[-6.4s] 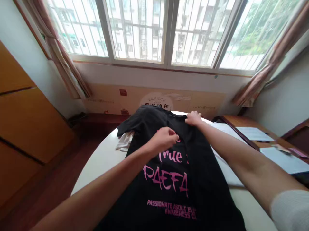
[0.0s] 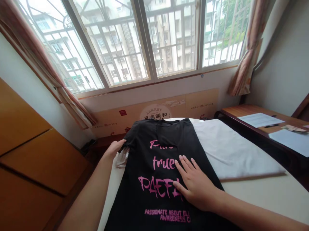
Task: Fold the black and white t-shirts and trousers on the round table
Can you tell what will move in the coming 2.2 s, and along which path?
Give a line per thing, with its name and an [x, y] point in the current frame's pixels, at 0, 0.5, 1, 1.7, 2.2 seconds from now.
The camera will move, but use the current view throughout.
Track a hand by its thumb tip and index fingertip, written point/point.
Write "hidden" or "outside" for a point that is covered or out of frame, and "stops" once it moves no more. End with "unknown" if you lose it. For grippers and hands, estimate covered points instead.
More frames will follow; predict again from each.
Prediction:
black t-shirt with pink print: [164, 175] [165, 175] [165, 175] [178, 173] [177, 174]
right hand: [172, 184]/[174, 162] [174, 182]/[175, 162] [177, 177]/[177, 159] [191, 138]/[192, 133] unknown

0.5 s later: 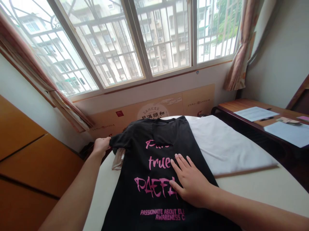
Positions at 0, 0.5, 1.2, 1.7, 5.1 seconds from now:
black t-shirt with pink print: [162, 174] [161, 175] [175, 171] [175, 173] [188, 182]
right hand: [169, 182]/[170, 161] [172, 177]/[172, 158] [186, 136]/[187, 131] unknown

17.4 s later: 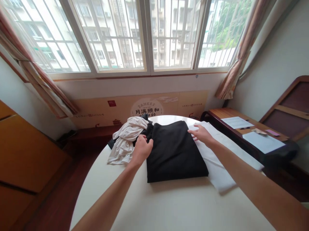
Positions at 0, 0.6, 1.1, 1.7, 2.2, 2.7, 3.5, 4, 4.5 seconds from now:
black t-shirt with pink print: [175, 151] [175, 172] [179, 203] [177, 200] [182, 210] [182, 210] [177, 200] [197, 195] [219, 144]
left hand: [151, 139]/[147, 136] [156, 182]/[157, 185] [152, 168]/[145, 166] [148, 155]/[146, 156] [169, 191]/[170, 169] [162, 209]/[151, 180] [156, 171]/[154, 171] [168, 176]/[172, 180] [198, 139]/[196, 138]
right hand: [187, 130]/[192, 126] [193, 166]/[186, 159] [200, 169]/[204, 166] [189, 150]/[191, 152] [180, 169]/[175, 155] [174, 173]/[171, 157] [188, 153]/[189, 150] [213, 154]/[205, 142] [223, 116]/[227, 104]

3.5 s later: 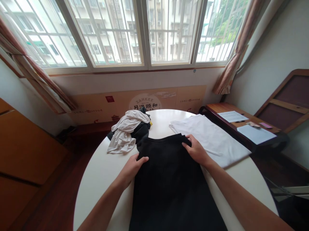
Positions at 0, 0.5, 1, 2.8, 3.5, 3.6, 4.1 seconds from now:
black t-shirt with pink print: [170, 181] [186, 174] [211, 133] [211, 135] [208, 137] stops
left hand: [151, 157]/[150, 158] [161, 159]/[165, 163] [190, 129]/[189, 128] [191, 158]/[195, 148] [199, 167]/[193, 154] [198, 167]/[192, 154] [201, 170]/[194, 156]
right hand: [182, 142]/[183, 139] [201, 139]/[196, 130] [215, 108]/[219, 96] unknown

